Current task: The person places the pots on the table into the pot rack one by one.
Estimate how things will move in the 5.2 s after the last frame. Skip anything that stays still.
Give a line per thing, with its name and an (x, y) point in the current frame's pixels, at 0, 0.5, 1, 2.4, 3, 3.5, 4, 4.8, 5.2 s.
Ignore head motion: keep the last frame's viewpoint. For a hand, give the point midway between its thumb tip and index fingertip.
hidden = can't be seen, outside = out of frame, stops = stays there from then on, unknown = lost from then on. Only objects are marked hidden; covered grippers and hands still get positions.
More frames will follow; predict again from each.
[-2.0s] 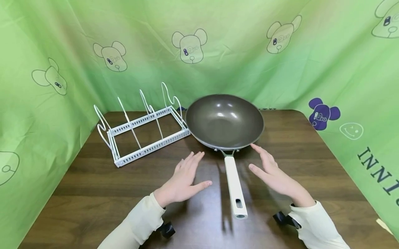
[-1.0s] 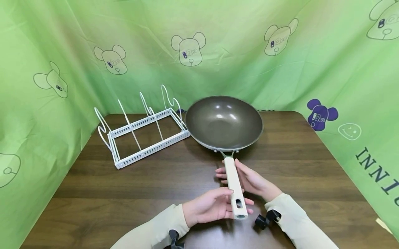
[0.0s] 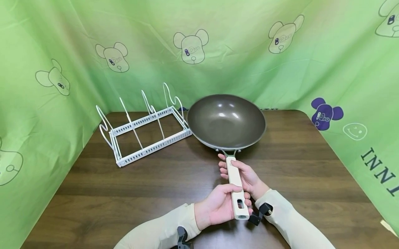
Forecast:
white wok with dark interior and cream handle: (226, 124) (227, 124) (227, 124) (252, 98) (256, 89) (256, 87) (252, 79) (245, 75) (234, 75)
left hand: (256, 190) (254, 190) (254, 190) (246, 189) (238, 188) (237, 187) (234, 193) (222, 196) (216, 200)
right hand: (236, 159) (238, 161) (237, 162) (244, 149) (244, 151) (241, 151) (235, 154) (225, 158) (218, 161)

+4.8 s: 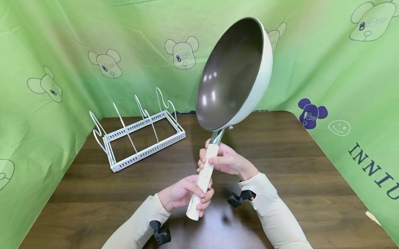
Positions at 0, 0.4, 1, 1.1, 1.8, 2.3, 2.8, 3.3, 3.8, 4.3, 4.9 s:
white wok with dark interior and cream handle: (234, 77) (224, 77) (209, 76) (207, 75) (183, 76) (170, 81) (163, 86) (157, 93) (155, 99) (154, 103) (156, 103)
left hand: (216, 193) (211, 197) (205, 199) (204, 199) (201, 198) (197, 197) (196, 199) (195, 199) (193, 196) (191, 193) (194, 192)
right hand: (218, 156) (211, 159) (203, 161) (202, 162) (191, 163) (186, 165) (185, 167) (182, 168) (179, 167) (178, 165) (179, 163)

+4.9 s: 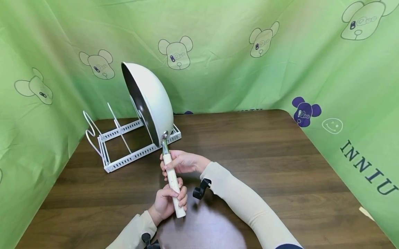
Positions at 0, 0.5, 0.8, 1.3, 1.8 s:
left hand: (190, 192) (188, 189) (188, 188) (184, 184) (185, 183)

